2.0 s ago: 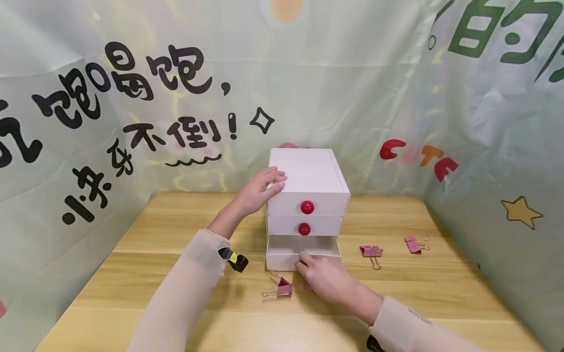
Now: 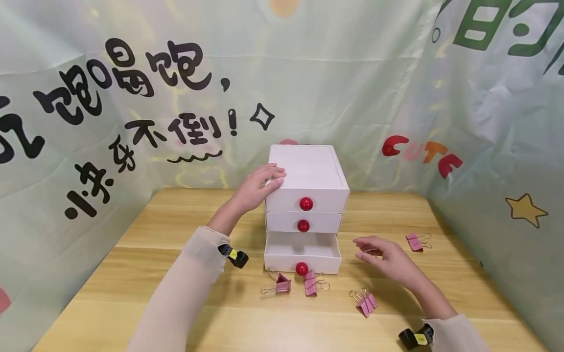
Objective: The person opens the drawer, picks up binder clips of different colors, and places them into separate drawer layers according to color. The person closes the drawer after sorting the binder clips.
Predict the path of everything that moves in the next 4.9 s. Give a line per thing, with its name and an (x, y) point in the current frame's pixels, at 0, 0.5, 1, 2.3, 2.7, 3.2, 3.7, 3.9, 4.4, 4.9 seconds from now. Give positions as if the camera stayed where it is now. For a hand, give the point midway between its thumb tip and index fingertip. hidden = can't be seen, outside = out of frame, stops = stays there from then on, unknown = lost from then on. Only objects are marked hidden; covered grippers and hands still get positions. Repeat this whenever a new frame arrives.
pink binder clip: (374, 252) (374, 252) (374, 252) (374, 252) (372, 251) (374, 252) (373, 254) (374, 253) (374, 251) (367, 239)
right hand: (362, 249) (372, 239) (379, 241) (381, 251) (375, 250) (373, 254) (379, 254) (381, 255) (381, 251) (375, 242)

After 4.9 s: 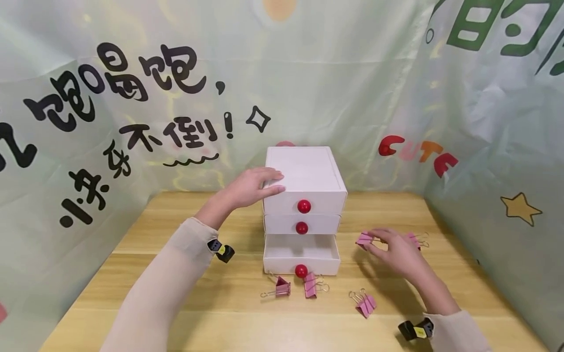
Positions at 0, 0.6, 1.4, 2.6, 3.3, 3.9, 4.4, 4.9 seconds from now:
pink binder clip: (365, 240) (340, 242) (313, 249) (310, 256) stops
right hand: (372, 242) (346, 243) (318, 250) (322, 273) (319, 290) (313, 298) (314, 299) (316, 285)

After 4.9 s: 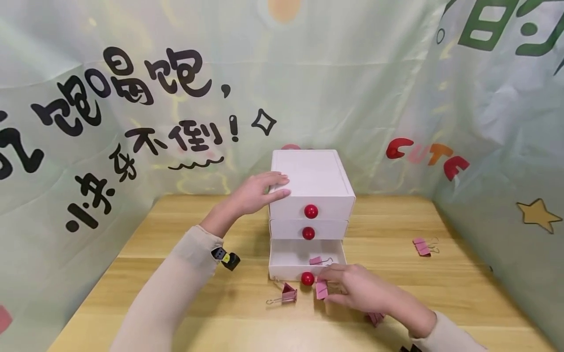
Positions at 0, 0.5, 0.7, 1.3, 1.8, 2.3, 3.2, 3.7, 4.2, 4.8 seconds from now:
pink binder clip: (322, 290) (321, 273) (318, 261) (308, 253) (295, 262) stops
pink binder clip with spread handles: (288, 293) (288, 293) (288, 293) (288, 293) (288, 293) (288, 293) (288, 293) (287, 298) (293, 295) (295, 269)
right hand: (324, 291) (324, 274) (321, 264) (312, 256) (307, 259) (303, 271) (289, 300) (287, 304) (295, 301) (299, 276)

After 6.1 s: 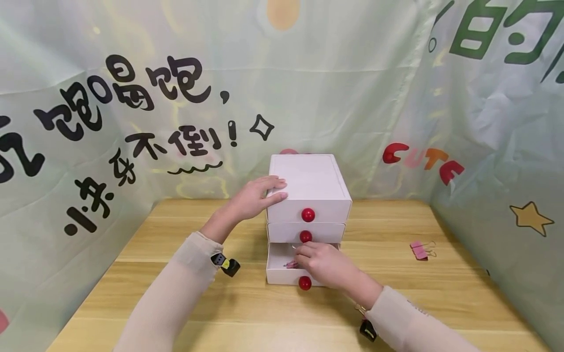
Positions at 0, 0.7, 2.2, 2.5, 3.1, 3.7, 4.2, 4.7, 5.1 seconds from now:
pink binder clip: (371, 318) (371, 318) (371, 318) (371, 318) (371, 316) (373, 311) (362, 294) (356, 280) (344, 267)
right hand: (302, 261) (316, 263) (360, 300) (363, 317) (368, 315) (372, 308) (360, 287) (352, 273) (339, 263)

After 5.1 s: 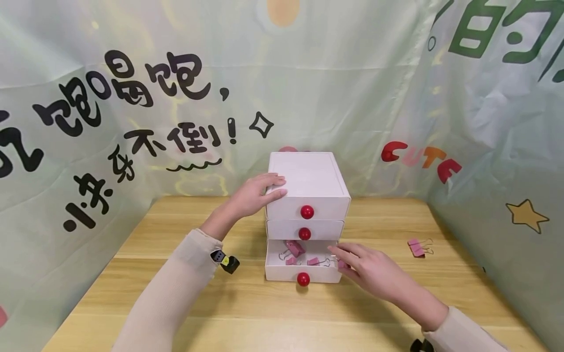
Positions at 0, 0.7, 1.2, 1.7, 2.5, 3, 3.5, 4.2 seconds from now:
pink binder clip: (342, 264) (328, 256) stops
right hand: (337, 260) (324, 254) (323, 253) (331, 254) (371, 252) (397, 250) (408, 249) (412, 255)

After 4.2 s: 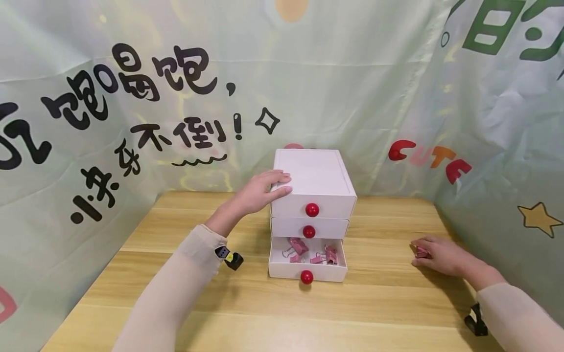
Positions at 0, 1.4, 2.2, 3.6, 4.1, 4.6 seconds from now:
pink binder clip: (422, 252) (388, 251) (347, 252) (310, 254) stops
right hand: (419, 256) (393, 253) (352, 255) (323, 256) (321, 269) (315, 285)

